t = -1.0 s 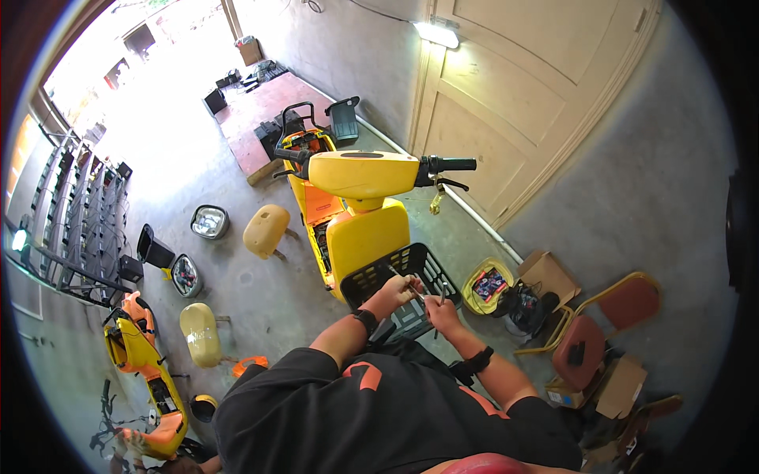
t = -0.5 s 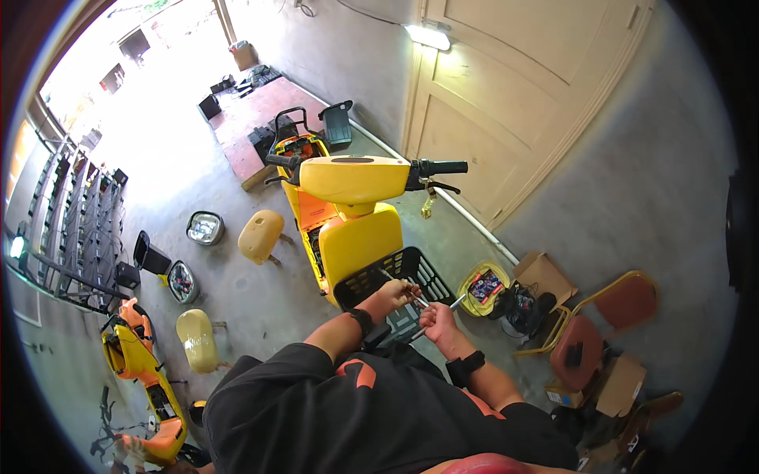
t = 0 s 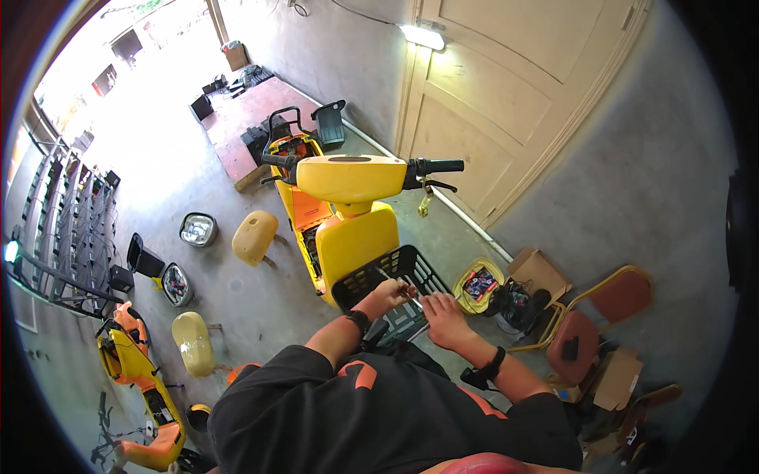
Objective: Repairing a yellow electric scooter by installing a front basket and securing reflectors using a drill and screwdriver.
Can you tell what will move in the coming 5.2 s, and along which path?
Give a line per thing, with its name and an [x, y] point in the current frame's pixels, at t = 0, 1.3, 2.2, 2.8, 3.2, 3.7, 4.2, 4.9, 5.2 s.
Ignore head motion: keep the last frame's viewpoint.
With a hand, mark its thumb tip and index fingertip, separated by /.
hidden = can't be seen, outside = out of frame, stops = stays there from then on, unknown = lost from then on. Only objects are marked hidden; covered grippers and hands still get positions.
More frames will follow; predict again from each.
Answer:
left hand: [404, 284]/[406, 284] [414, 293]/[414, 305] [417, 319]/[407, 330] [422, 322]/[416, 328] [424, 314]/[417, 326] [434, 303]/[441, 299] [444, 300]/[447, 302] [447, 310]/[442, 312] [440, 310]/[439, 308]
right hand: [433, 323]/[426, 297] [415, 317]/[418, 305] [413, 318]/[409, 300] [418, 314]/[414, 302] [415, 312]/[415, 304] [412, 307]/[408, 300] [418, 308]/[415, 299] [421, 305]/[423, 313] [422, 296]/[425, 303]

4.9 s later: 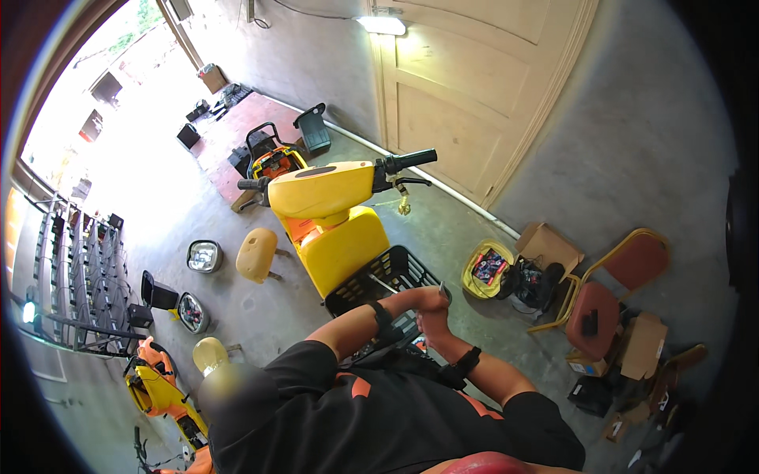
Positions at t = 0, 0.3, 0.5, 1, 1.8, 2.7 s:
left hand: [445, 307]/[441, 310] [439, 308]/[438, 305] [458, 289]/[454, 297] [447, 300]/[442, 306] [458, 306]/[445, 313] [430, 313]/[425, 327]
right hand: [419, 304]/[422, 312] [417, 297]/[420, 304] [428, 290]/[427, 298] [421, 297]/[422, 306] [423, 304]/[427, 308] [433, 279]/[426, 284]

